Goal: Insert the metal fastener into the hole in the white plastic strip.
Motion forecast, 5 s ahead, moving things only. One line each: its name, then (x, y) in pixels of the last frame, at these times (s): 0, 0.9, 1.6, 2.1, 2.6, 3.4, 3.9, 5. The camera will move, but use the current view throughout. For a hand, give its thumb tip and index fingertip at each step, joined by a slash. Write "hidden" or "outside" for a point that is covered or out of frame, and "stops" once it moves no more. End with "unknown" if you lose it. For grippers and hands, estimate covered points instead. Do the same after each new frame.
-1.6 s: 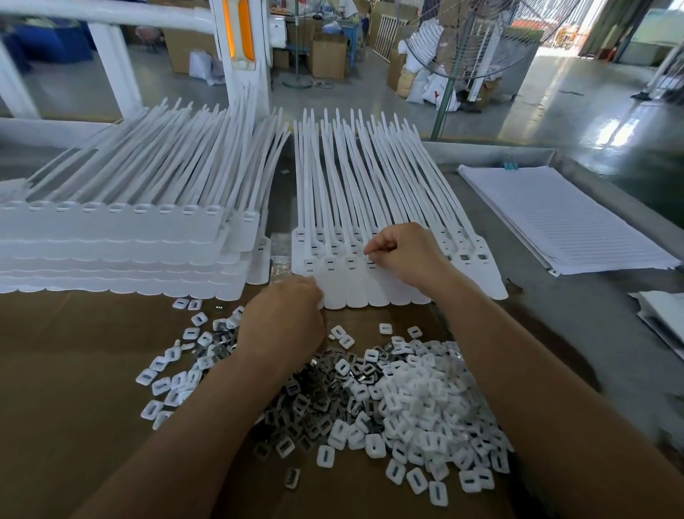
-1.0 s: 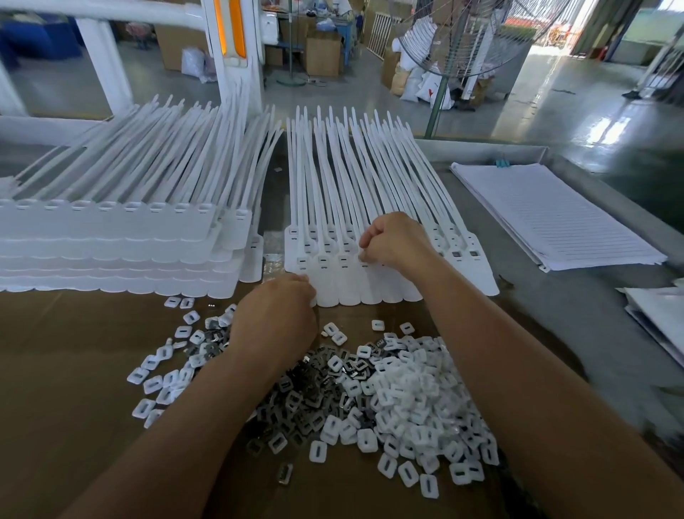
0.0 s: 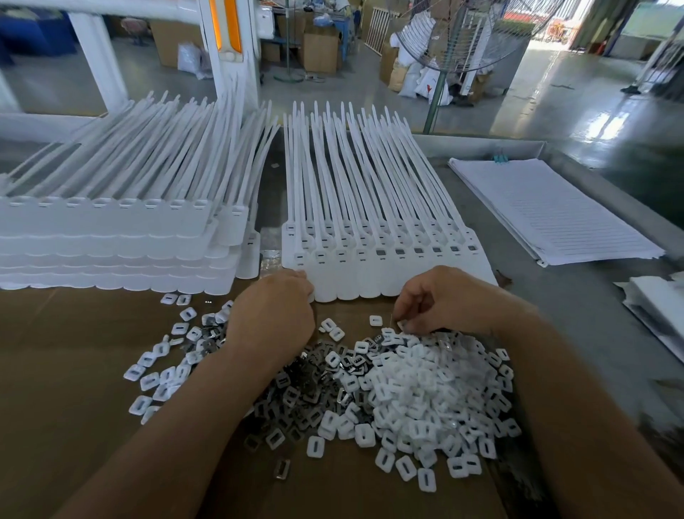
small white slotted fastener: (403, 324) (400, 252) (381, 252) stops
small white slotted fastener: hidden hidden hidden hidden hidden hidden (410, 327) (400, 249)
right hand: (397, 331)/(391, 322) (399, 254)/(390, 249) (380, 246)/(373, 245) (375, 249)/(377, 237) (381, 247)/(378, 238) (410, 337)/(398, 325) (402, 329)/(404, 324) (398, 243)/(392, 244)

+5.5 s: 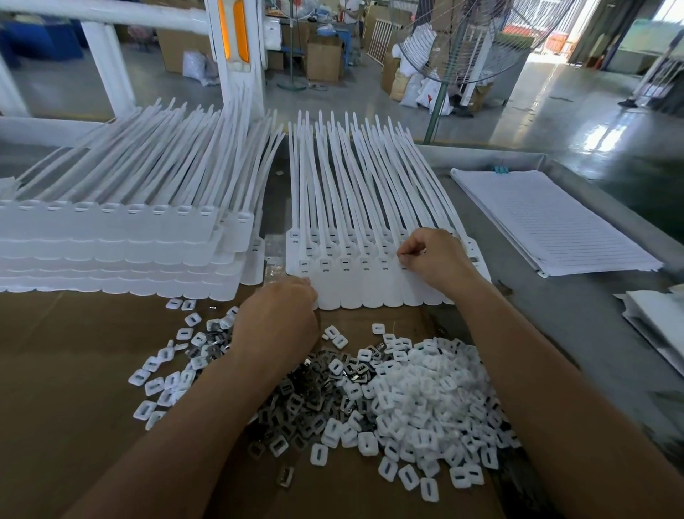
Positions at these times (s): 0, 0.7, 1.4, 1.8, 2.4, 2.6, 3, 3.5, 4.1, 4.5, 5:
small white slotted fastener: hidden hidden hidden (439, 334) (432, 272) (430, 260) (422, 259) stops
small white slotted fastener: hidden hidden hidden hidden hidden hidden hidden hidden hidden (442, 340) (442, 267)
right hand: (397, 257)/(398, 254) (405, 255)/(402, 251) (439, 344)/(434, 331) (429, 334)/(434, 329) (430, 272)/(431, 267) (430, 256)/(427, 255) (421, 254)/(420, 254) (415, 261)/(414, 254) (427, 275)/(426, 264) (438, 350)/(438, 341) (432, 273)/(437, 277)

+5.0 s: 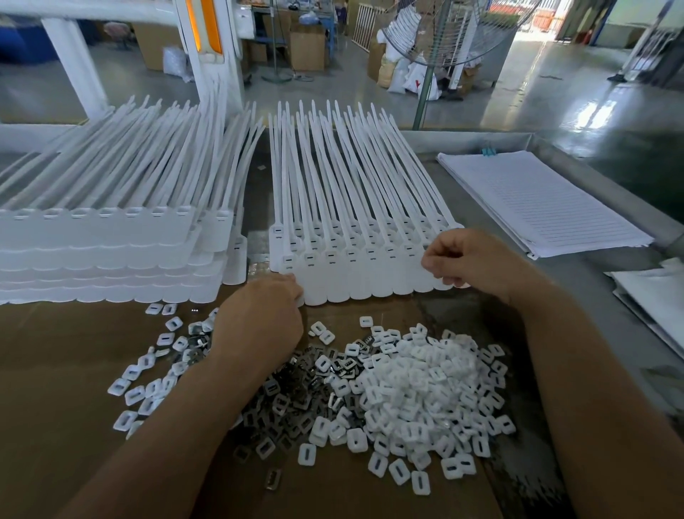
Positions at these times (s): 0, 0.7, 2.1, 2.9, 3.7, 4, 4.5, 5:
small white slotted fastener: hidden hidden hidden hidden (418, 292) (455, 231) (446, 237) (442, 242)
right hand: (417, 261)/(422, 265) (425, 237)/(423, 235) (448, 257)/(418, 240) (442, 258)/(417, 241) (409, 288)/(413, 294) (447, 238)/(451, 229) (450, 231)/(442, 227) (446, 238)/(438, 239)

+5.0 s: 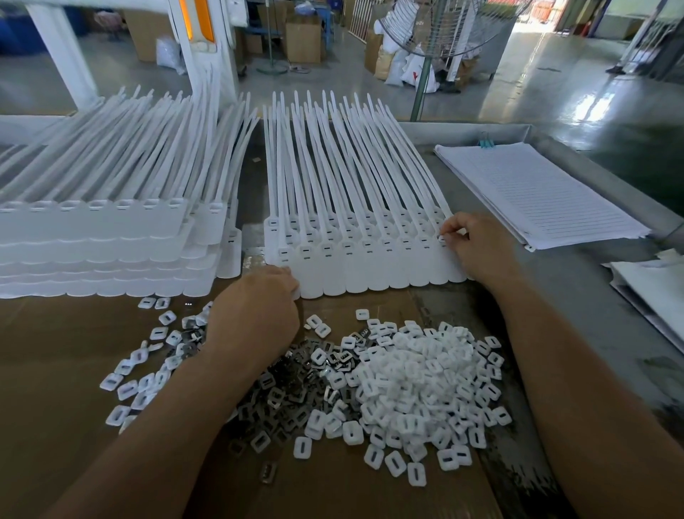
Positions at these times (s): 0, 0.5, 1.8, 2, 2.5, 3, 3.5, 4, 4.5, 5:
small white slotted fastener: hidden hidden hidden hidden (402, 318) (405, 318) (405, 316) (401, 320) (406, 325) (409, 273)
right hand: (446, 232)/(437, 234) (447, 231)/(439, 235) (436, 242)/(433, 237) (417, 321)/(408, 312) (395, 314)/(392, 311) (398, 328)/(401, 313) (412, 326)/(384, 316) (401, 331)/(388, 316) (406, 334)/(395, 322) (404, 278)/(395, 273)

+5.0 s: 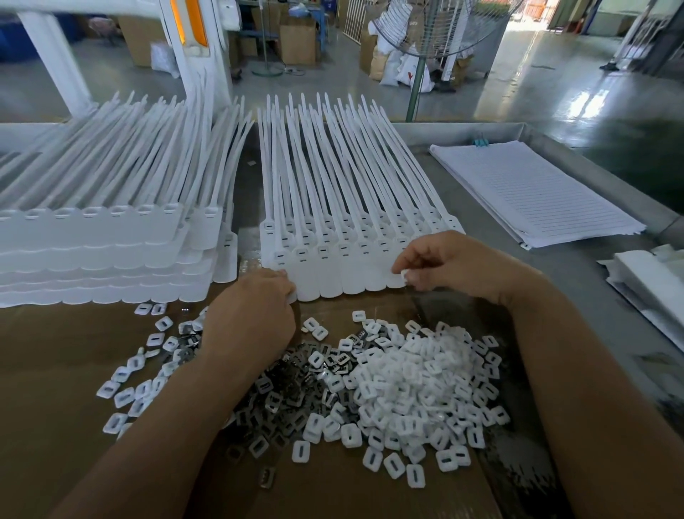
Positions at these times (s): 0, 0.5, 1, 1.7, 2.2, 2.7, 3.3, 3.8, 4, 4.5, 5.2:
white plastic seal strip sheet: (345, 212) (345, 212) (345, 212) (345, 212) (345, 212) (345, 212) (348, 211) (345, 207) (345, 203) (342, 202) (335, 190)
small white slotted fastener: (406, 275) (477, 222) (456, 234) (456, 235) (457, 236) (457, 236) hidden hidden hidden hidden hidden
left hand: (277, 288)/(287, 286) (277, 290)/(288, 287) (278, 287)/(291, 283) (276, 289)/(289, 288) (276, 288)/(288, 287) (275, 287)/(287, 289) (277, 288)/(288, 286) (277, 285)/(290, 268) (274, 281)/(284, 261) (276, 288)/(287, 264) (280, 287)/(293, 271)
right hand: (401, 280)/(392, 275) (472, 226)/(472, 216) (457, 227)/(452, 222) (456, 232)/(452, 230) (452, 230)/(457, 217) (455, 233)/(456, 220) (449, 269)/(445, 227) (454, 288)/(446, 221) (449, 287)/(445, 225) (448, 279)/(441, 228) (432, 222)/(431, 235)

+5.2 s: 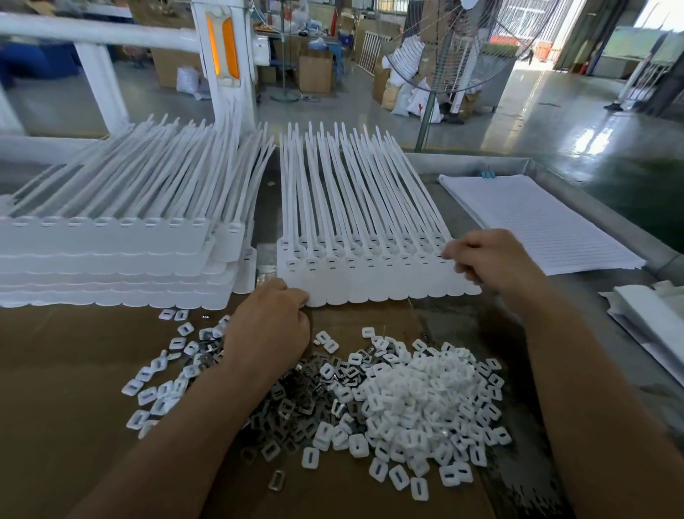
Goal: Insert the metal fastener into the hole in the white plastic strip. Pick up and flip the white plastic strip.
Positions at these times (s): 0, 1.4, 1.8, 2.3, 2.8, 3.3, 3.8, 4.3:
white plastic seal strip sheet: (123, 203) (139, 181) (291, 257) (382, 216) (375, 239) (378, 237) (379, 245) (378, 247)
left hand: (296, 299)/(309, 285) (303, 284)/(306, 263) (339, 305)/(366, 320) (297, 259)/(302, 244) (296, 294)/(293, 255) (305, 302)/(305, 275) (305, 297)/(314, 285) (292, 311)/(319, 283)
right hand: (442, 246)/(440, 258) (252, 109)/(254, 145) (425, 239)/(433, 206) (487, 261)/(491, 231) (474, 267)/(478, 247) (476, 278)/(478, 252) (475, 287)/(478, 259) (462, 273)/(459, 255)

